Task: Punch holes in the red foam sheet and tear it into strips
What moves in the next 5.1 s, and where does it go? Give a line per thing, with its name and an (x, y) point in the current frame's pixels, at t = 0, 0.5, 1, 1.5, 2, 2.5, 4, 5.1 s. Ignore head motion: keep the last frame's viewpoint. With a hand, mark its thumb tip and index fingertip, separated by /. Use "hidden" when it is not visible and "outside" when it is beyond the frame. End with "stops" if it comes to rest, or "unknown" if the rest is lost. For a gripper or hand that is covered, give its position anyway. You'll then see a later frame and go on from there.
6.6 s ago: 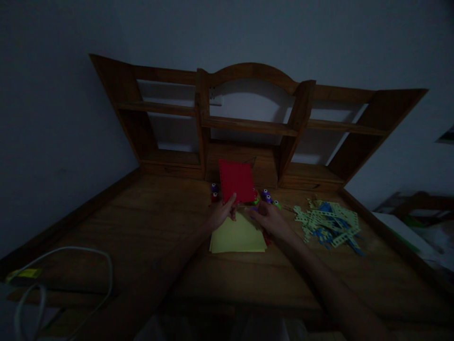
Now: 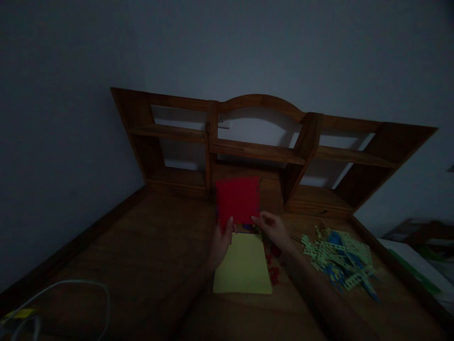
red foam sheet: (238, 201) (267, 229) (270, 227) (261, 215) (271, 223) hidden (269, 216) (271, 212)
left hand: (232, 219)/(235, 230) (240, 235)/(247, 226) (245, 236)/(247, 243) (243, 226)/(243, 233) (247, 234)/(254, 229) (254, 243)/(258, 225) (244, 230)/(248, 226) (247, 232)/(244, 236)

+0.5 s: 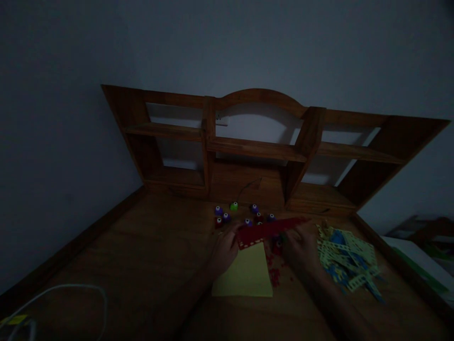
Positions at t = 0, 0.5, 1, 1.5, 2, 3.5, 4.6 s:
red foam sheet: (268, 230) (271, 228) (262, 216) (272, 224) hidden (270, 216) (272, 212)
left hand: (240, 236)/(247, 227) (245, 237)/(248, 244) (243, 227)/(243, 234) (247, 236)/(254, 230) (255, 246)/(259, 227) (244, 232)/(248, 227) (247, 233)/(244, 237)

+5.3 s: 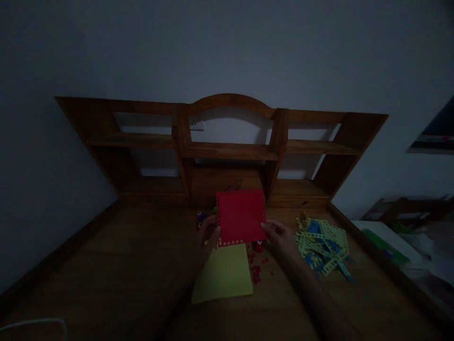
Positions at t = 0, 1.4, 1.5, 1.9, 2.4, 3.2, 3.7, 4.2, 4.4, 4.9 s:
red foam sheet: (241, 217) (237, 231) (236, 243) (234, 242) (237, 214) (225, 203) (213, 201) (215, 204) (216, 207) (210, 210)
left hand: (219, 228)/(219, 220) (218, 226)/(220, 237) (217, 226)/(221, 236) (215, 225)/(222, 228) (211, 224)/(222, 228) (220, 220)/(222, 234) (214, 220)/(218, 232) (218, 225)/(219, 240) (217, 226)/(223, 234) unknown
right hand: (263, 225)/(263, 224) (260, 228)/(259, 227) (261, 227)/(259, 228) (258, 229)/(257, 228) (258, 229)/(257, 232) (273, 221)/(266, 225) (267, 223)/(264, 226) (260, 231)/(255, 231) stops

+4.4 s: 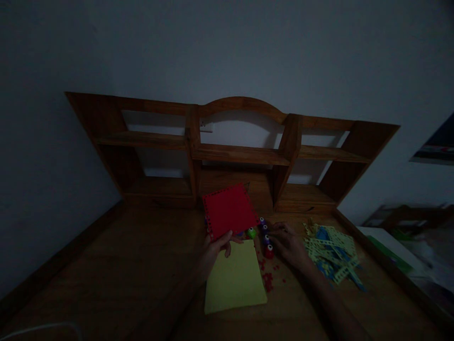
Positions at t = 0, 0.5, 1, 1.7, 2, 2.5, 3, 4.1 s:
red foam sheet: (229, 211) (223, 215) (216, 218) (236, 224) (241, 220) (249, 226) (252, 218) (252, 217)

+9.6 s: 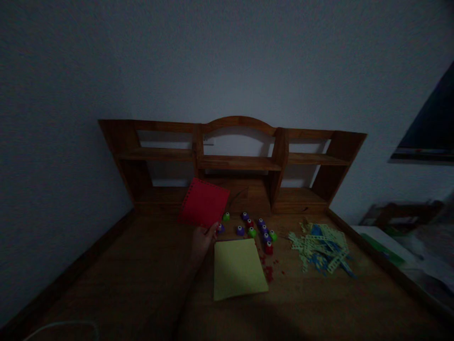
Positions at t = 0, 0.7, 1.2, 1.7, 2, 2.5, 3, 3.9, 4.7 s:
red foam sheet: (204, 204) (201, 211) (204, 210) (222, 215) (222, 213) (219, 210) (221, 210) (218, 210) (227, 217)
green craft punch: (253, 232) (253, 232) (252, 232) (254, 218) (254, 220) (249, 223) (240, 229) (242, 230) (254, 225)
left hand: (218, 223)/(218, 231) (211, 221)/(213, 235) (218, 223)/(221, 233) (229, 231)/(232, 245) (228, 228)/(230, 243) (223, 225)/(226, 243) (223, 226)/(222, 245) (226, 230)/(224, 243) (234, 239)/(229, 241)

